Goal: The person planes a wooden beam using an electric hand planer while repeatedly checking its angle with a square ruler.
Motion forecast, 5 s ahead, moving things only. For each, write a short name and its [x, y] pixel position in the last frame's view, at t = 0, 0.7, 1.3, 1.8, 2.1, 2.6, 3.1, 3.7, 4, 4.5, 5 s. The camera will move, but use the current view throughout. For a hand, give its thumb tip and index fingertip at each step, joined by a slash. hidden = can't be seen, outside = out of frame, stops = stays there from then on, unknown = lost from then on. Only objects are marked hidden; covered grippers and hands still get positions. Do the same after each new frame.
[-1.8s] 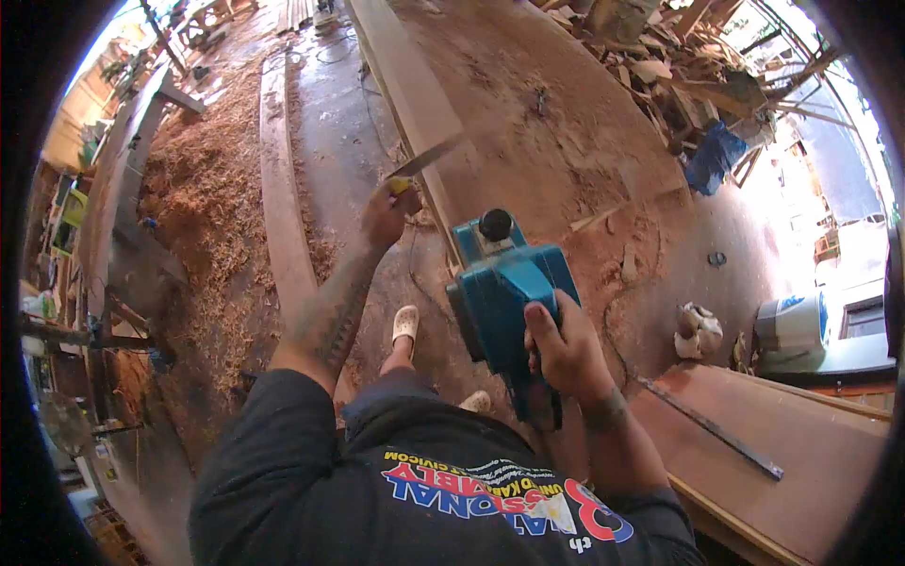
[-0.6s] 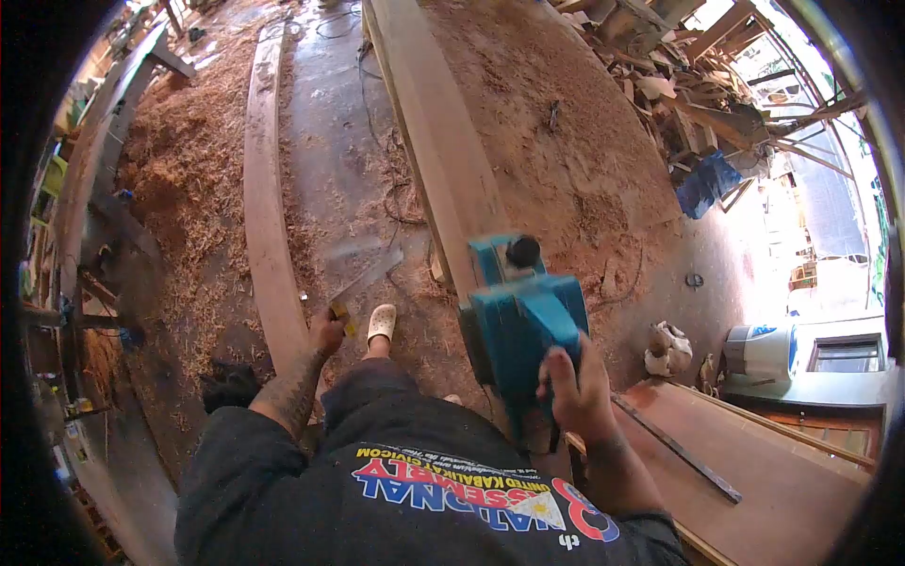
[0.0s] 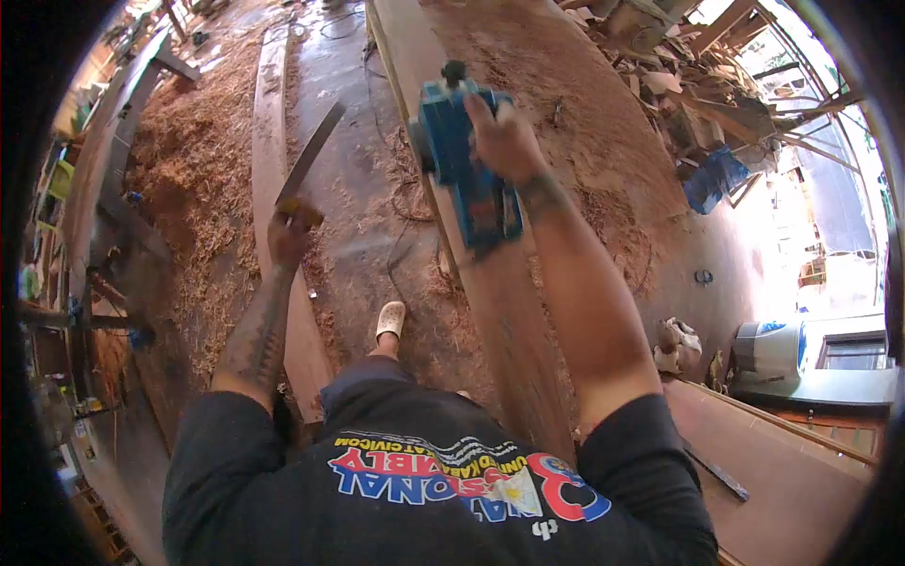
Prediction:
teal electric hand planer: [467, 158] [553, 362] [444, 98] [540, 337] [567, 409] [498, 230] [437, 74] [550, 380] [588, 474] [582, 508] [581, 541]
try square with yellow handle: [304, 170] [480, 157] [317, 185] [467, 181] [487, 184] [371, 161] [320, 285] [305, 228] [500, 292] [528, 304] [521, 291]
left hand: [303, 206]/[309, 208] [441, 181]/[441, 172] [318, 226]/[316, 223] [433, 214]/[431, 200] [450, 211]/[446, 198] [366, 201]/[372, 203] [317, 317]/[313, 315] [313, 264]/[307, 253] [447, 322]/[447, 313] [486, 333]/[485, 319] [480, 323]/[479, 307]
right hand: [469, 96]/[478, 133] [574, 401]/[574, 390] [442, 37]/[445, 69] [572, 356]/[563, 356] [590, 459]/[587, 445] [522, 197]/[517, 223] [433, 20]/[439, 39] [581, 396]/[568, 389] [615, 504]/[608, 481] [600, 545]/[592, 524] outside/[588, 556]

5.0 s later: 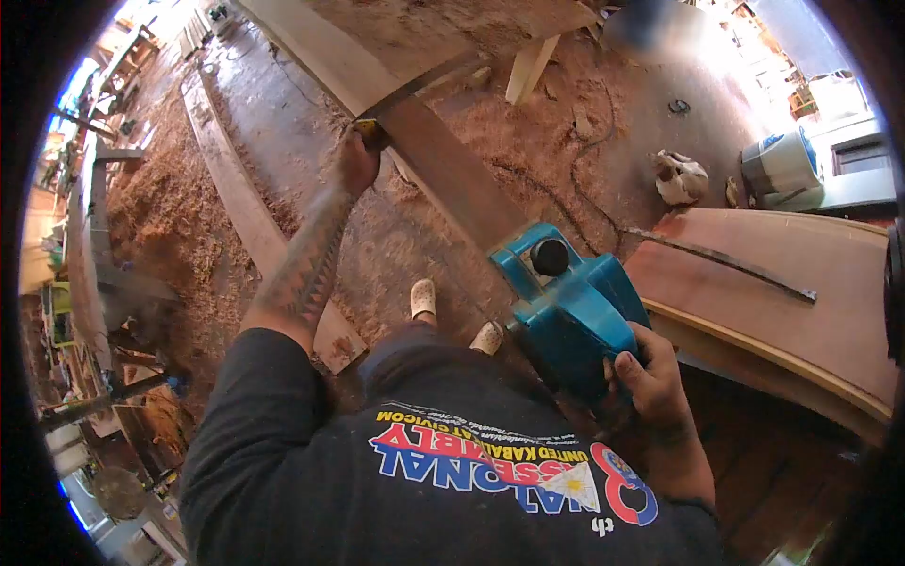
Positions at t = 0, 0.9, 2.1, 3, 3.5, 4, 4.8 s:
teal electric hand planer: [570, 311] [605, 343] [559, 297] [437, 166] [384, 103] [329, 59] [279, 16]
try square with yellow handle: [399, 96] [485, 179] [357, 293] [416, 299] [451, 303] [355, 225] [250, 104]
left hand: [376, 137]/[372, 128] [451, 232]/[444, 219] [367, 286]/[357, 286] [489, 324]/[485, 271] [452, 322]/[451, 301] [359, 235]/[350, 229] [247, 106]/[241, 111]
right hand: [615, 357]/[603, 345] [637, 381]/[618, 363] [596, 325]/[594, 329] [431, 103]/[448, 135] [368, 44]/[389, 75] [320, 15]/[339, 40] outside

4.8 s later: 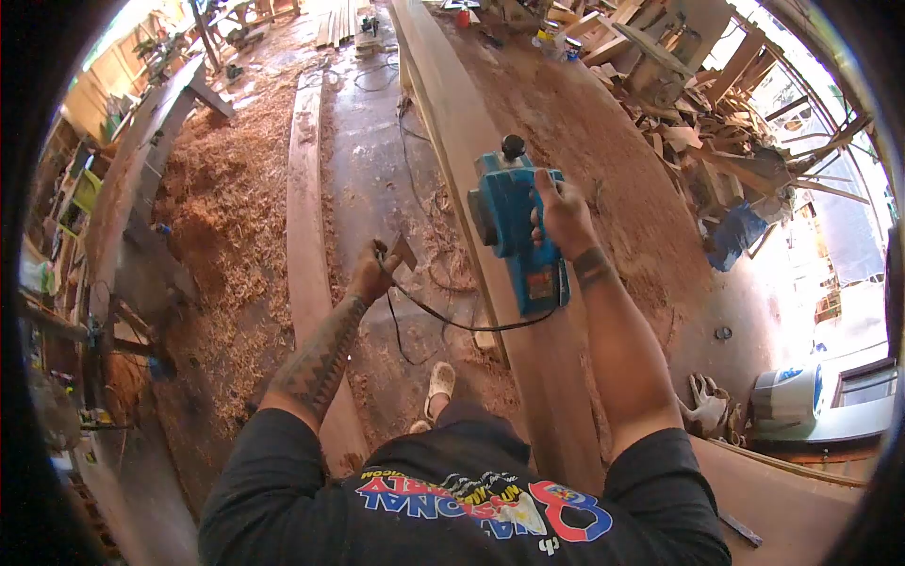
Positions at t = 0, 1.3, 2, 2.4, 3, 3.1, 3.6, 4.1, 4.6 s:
teal electric hand planer: [519, 226] [429, 35] outside outside outside outside stops
try square with yellow handle: [400, 255] [365, 113] [365, 67] [362, 55] [357, 33] [353, 31] [307, 58] [313, 43] outside
left hand: [398, 258]/[384, 252] [367, 114]/[359, 111] [367, 68]/[360, 67] [363, 55]/[357, 56] [356, 34]/[353, 34] [355, 32]/[351, 33] [308, 56]/[301, 60] [310, 40]/[306, 46] outside
right hand: [542, 167]/[534, 198] [438, 8]/[440, 26] outside outside outside outside outside outside outside

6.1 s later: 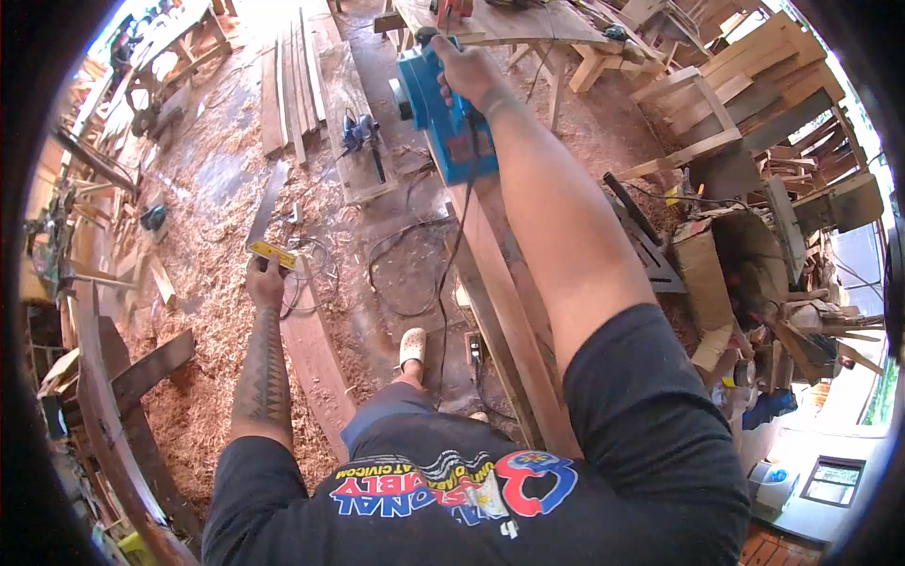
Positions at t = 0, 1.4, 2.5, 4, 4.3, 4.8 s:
teal electric hand planer: [444, 110] [456, 134] [580, 403] [616, 527] [603, 471] [504, 209]
try square with yellow handle: [264, 224] [323, 212] [506, 186] [535, 241] [522, 228] [293, 245]
left hand: [271, 251]/[275, 251] [323, 256]/[324, 254] [463, 219]/[467, 211] [489, 276]/[487, 264] [477, 270]/[475, 261] [317, 312]/[312, 290]
right hand: [433, 45]/[440, 75] [452, 67]/[457, 102] [611, 434]/[602, 424] outside/[629, 554] [631, 479]/[619, 474] [506, 146]/[511, 173]

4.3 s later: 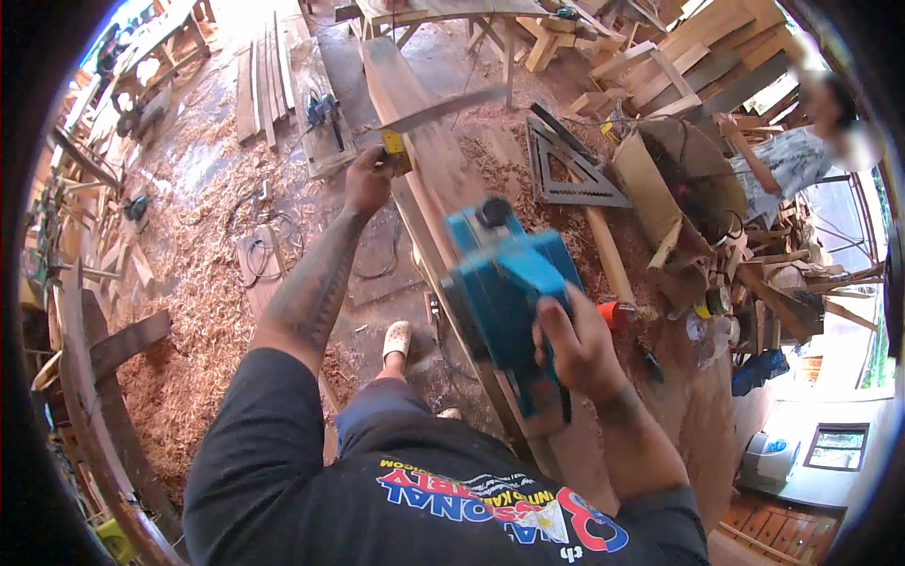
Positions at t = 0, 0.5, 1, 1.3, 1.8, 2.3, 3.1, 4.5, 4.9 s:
teal electric hand planer: [509, 297] [400, 89] [559, 402] [595, 512] [597, 515] [597, 513] [595, 503] [570, 424] [606, 498]
try square with yellow handle: [427, 117] [242, 131] [532, 174] [670, 371] [678, 442] [613, 319] [489, 218] [452, 233] [488, 222]
left hand: [390, 155]/[390, 151] [251, 181]/[252, 172] [513, 262]/[518, 248] [644, 416]/[643, 405] [653, 443]/[640, 438] [562, 370]/[567, 346] [446, 250]/[447, 234] [411, 268]/[406, 254] [450, 253]/[449, 241]
right hand: [544, 298]/[538, 314] [394, 40]/[405, 65] [593, 398]/[582, 396] [625, 517]/[616, 511] [630, 520]/[617, 515] [629, 525]/[615, 522] [624, 529]/[610, 515] [602, 421]/[591, 420] [625, 538]/[620, 518]

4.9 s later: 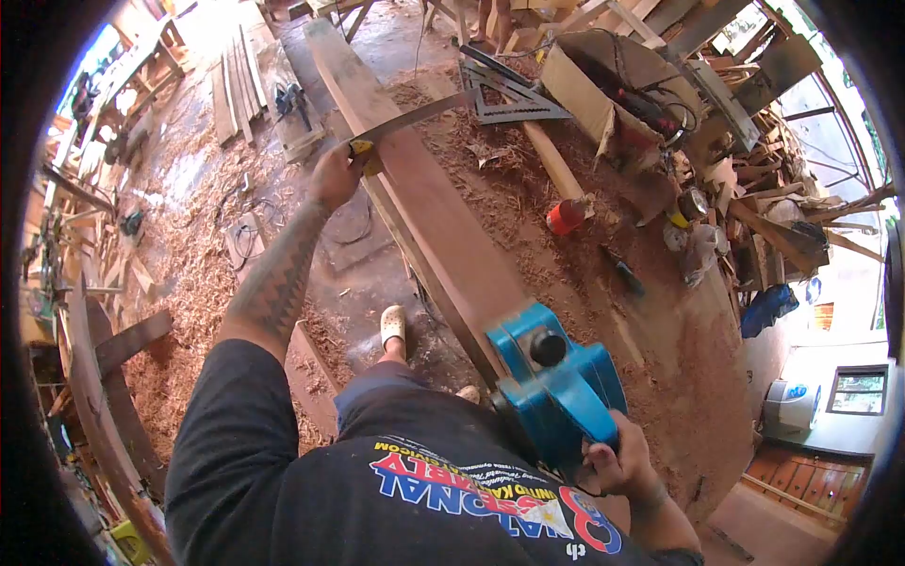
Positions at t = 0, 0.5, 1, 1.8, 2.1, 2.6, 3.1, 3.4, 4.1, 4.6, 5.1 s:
teal electric hand planer: [557, 391] [390, 155] [381, 141] [593, 468] [520, 375] [395, 159] [577, 457] [602, 486] [417, 229] [508, 374] [613, 512]
try square with yellow handle: [396, 125] [300, 173] [253, 208] [451, 206] [422, 193] [256, 197] [467, 241] [470, 233] [290, 235] [390, 225] [472, 242]
left hand: [365, 155]/[366, 148] [298, 216]/[300, 214] [255, 249]/[259, 247] [416, 243]/[410, 229] [388, 238]/[384, 227] [261, 238]/[262, 238] [425, 275]/[419, 258] [431, 273]/[426, 258] [293, 276]/[291, 270] [367, 272]/[363, 262] [435, 281]/[428, 266]
right hand: [589, 445]/[587, 425] [382, 103]/[394, 127] [363, 78]/[376, 103] [615, 507]/[612, 487] [534, 367]/[533, 355] [369, 94]/[386, 120] [603, 485]/[601, 469] [620, 527]/[621, 505] [390, 157]/[416, 175] [515, 353]/[518, 345] [630, 549]/[630, 531]

